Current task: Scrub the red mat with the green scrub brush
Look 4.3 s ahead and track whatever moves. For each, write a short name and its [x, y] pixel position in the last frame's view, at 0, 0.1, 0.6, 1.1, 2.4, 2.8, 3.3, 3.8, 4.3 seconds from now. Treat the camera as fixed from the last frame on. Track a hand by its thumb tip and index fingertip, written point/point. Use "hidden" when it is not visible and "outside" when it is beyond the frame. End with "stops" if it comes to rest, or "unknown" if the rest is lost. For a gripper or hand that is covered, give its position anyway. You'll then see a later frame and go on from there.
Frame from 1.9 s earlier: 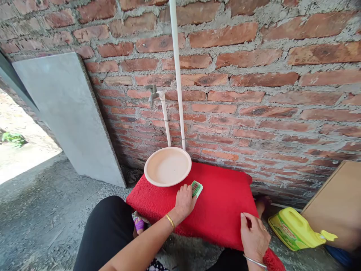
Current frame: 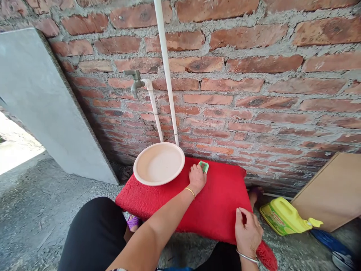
green scrub brush: [202, 169] [212, 174] [223, 184] [211, 168] [191, 189] [223, 221] [196, 202] [196, 201] [188, 205]
left hand: [203, 173]/[199, 168] [214, 180]/[210, 173] [222, 187]/[218, 181] [213, 173]/[209, 167] [189, 193]/[188, 186] [222, 229]/[220, 212] [184, 200]/[191, 193] [172, 229]/[179, 196] [171, 225]/[180, 196]
right hand: [238, 210]/[239, 209] [242, 211]/[243, 208] [247, 216]/[248, 212] [246, 215]/[246, 211] [247, 215]/[247, 212] [247, 215]/[247, 211] [244, 213]/[245, 210] [198, 209]/[198, 194] [188, 212]/[189, 202]

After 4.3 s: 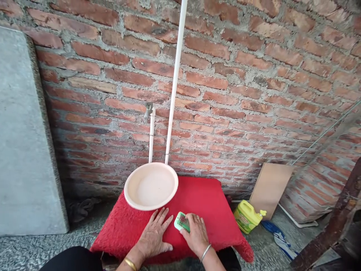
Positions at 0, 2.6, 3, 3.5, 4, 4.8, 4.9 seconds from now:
green scrub brush: [184, 223] [205, 202] [198, 199] [183, 194] [184, 188] [201, 187] [186, 189]
right hand: [185, 231]/[184, 220] [204, 206]/[206, 200] [198, 202]/[201, 198] [182, 195]/[186, 191] [184, 189]/[187, 184] [199, 189]/[203, 186] [186, 191]/[189, 187]

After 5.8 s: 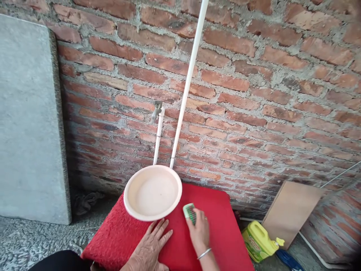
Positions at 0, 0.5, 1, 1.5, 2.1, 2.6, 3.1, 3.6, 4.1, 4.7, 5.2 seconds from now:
green scrub brush: [190, 214] [236, 222] [185, 230] [232, 241] [247, 255] [207, 249] [216, 242] [195, 234] [163, 230] [160, 230] [167, 229]
left hand: outside/[171, 232] outside/[173, 232] outside/[172, 231] outside/[172, 231] outside/[172, 231] outside/[171, 232] outside/[170, 230] [157, 269]/[159, 228] [141, 257]/[150, 227] [130, 241]/[141, 225] [134, 245]/[142, 225]
right hand: [191, 217]/[193, 211] [234, 220]/[237, 218] [186, 234]/[186, 225] [229, 241]/[230, 238] [245, 254]/[248, 252] [207, 254]/[208, 245] [214, 246]/[218, 239] [191, 236]/[195, 229] [164, 234]/[166, 225] [159, 233]/[162, 224] [166, 232]/[169, 224]

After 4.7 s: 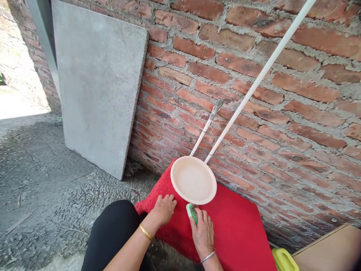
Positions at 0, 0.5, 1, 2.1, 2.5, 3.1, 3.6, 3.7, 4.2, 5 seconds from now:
green scrub brush: [192, 214] [199, 216] [191, 216] [210, 217] [210, 216] [213, 212] [226, 225] [215, 228] [229, 234] [247, 243]
left hand: [170, 211]/[177, 203] [172, 216]/[178, 203] [173, 217]/[177, 203] [190, 223]/[189, 204] [195, 228]/[191, 206] [194, 227]/[190, 205] [194, 227]/[190, 206] [193, 227]/[190, 206] [191, 225]/[190, 206] [190, 223]/[190, 207]
right hand: [192, 215]/[193, 209] [199, 218]/[200, 212] [191, 218]/[190, 210] [208, 218]/[211, 211] [209, 217]/[212, 211] [212, 213]/[215, 207] [224, 224]/[226, 218] [214, 229]/[216, 221] [226, 234]/[227, 227] [246, 245]/[247, 238]

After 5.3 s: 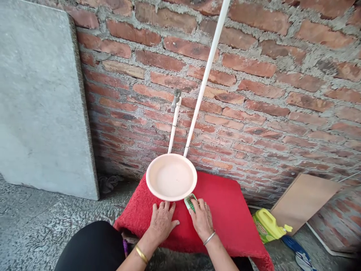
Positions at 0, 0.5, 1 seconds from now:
green scrub brush: [191, 203] [195, 190] [243, 201]
right hand: [193, 207]/[192, 200] [195, 190]/[196, 184] [242, 201]/[244, 197]

